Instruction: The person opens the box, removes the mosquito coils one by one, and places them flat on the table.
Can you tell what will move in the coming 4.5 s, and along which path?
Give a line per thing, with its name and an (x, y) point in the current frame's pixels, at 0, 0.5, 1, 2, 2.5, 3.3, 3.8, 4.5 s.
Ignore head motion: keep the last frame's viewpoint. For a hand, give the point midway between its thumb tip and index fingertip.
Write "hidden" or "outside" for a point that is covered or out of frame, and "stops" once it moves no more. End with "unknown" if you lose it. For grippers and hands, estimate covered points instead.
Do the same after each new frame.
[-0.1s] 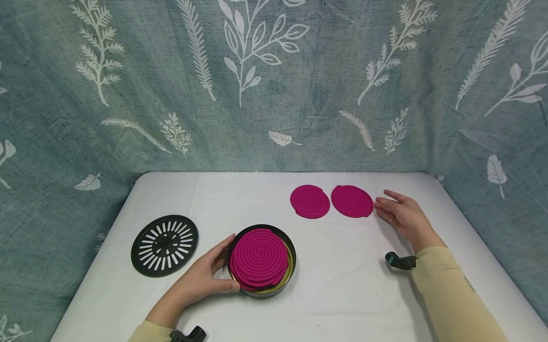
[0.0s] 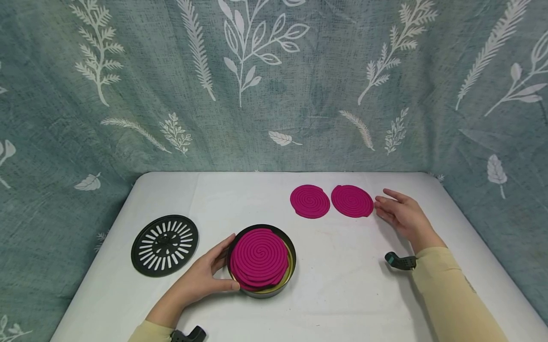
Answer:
right hand: (384, 193) (373, 188) (356, 194) (323, 212) (308, 219) (280, 235) (276, 236) (283, 228)

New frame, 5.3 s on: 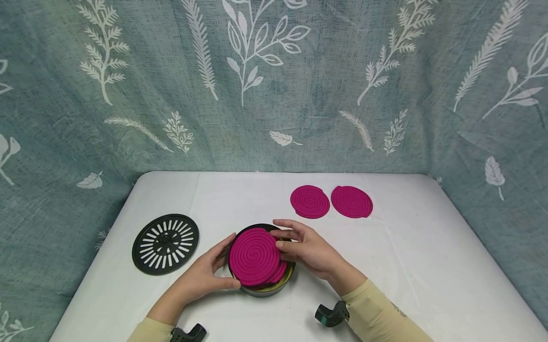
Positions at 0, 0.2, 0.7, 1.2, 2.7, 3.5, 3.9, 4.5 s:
magenta spiral mosquito coil: (254, 256) (254, 255) (254, 257) (254, 257) (285, 237) (311, 221) (324, 215) (347, 206)
right hand: (281, 230) (280, 232) (278, 239) (278, 240) (309, 225) (335, 214) (347, 210) (370, 205)

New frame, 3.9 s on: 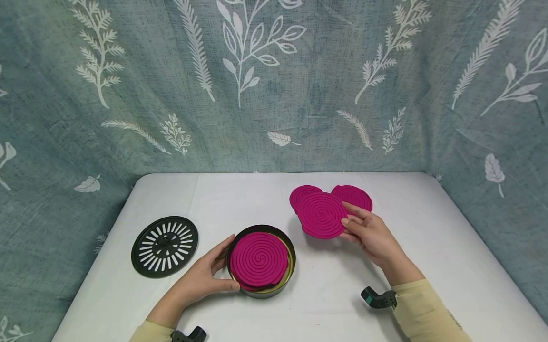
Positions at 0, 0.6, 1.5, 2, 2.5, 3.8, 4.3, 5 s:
magenta spiral mosquito coil: (323, 215) (347, 205) (375, 196) (389, 197) (396, 198) stops
right hand: (347, 210) (369, 204) (397, 198) (409, 199) (416, 200) (421, 203) stops

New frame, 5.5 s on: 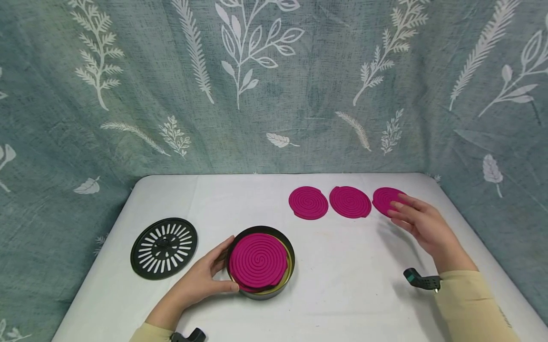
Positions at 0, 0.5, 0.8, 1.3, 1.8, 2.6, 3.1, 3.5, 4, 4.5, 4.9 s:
right hand: (399, 199) (377, 197) (369, 197) (353, 201) (338, 208) (301, 222) (282, 230) (274, 231) (271, 232) (271, 228) (273, 225)

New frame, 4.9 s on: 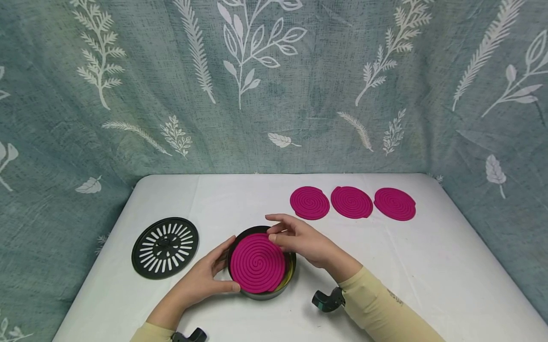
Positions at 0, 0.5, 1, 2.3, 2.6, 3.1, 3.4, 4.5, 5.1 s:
magenta spiral mosquito coil: (258, 263) (258, 263) (258, 264) (259, 262) (259, 260) (266, 253) (275, 249) (304, 237) (318, 235)
right hand: (274, 225) (277, 225) (279, 232) (281, 241) (283, 239) (292, 236) (301, 232) (329, 225) (344, 226)

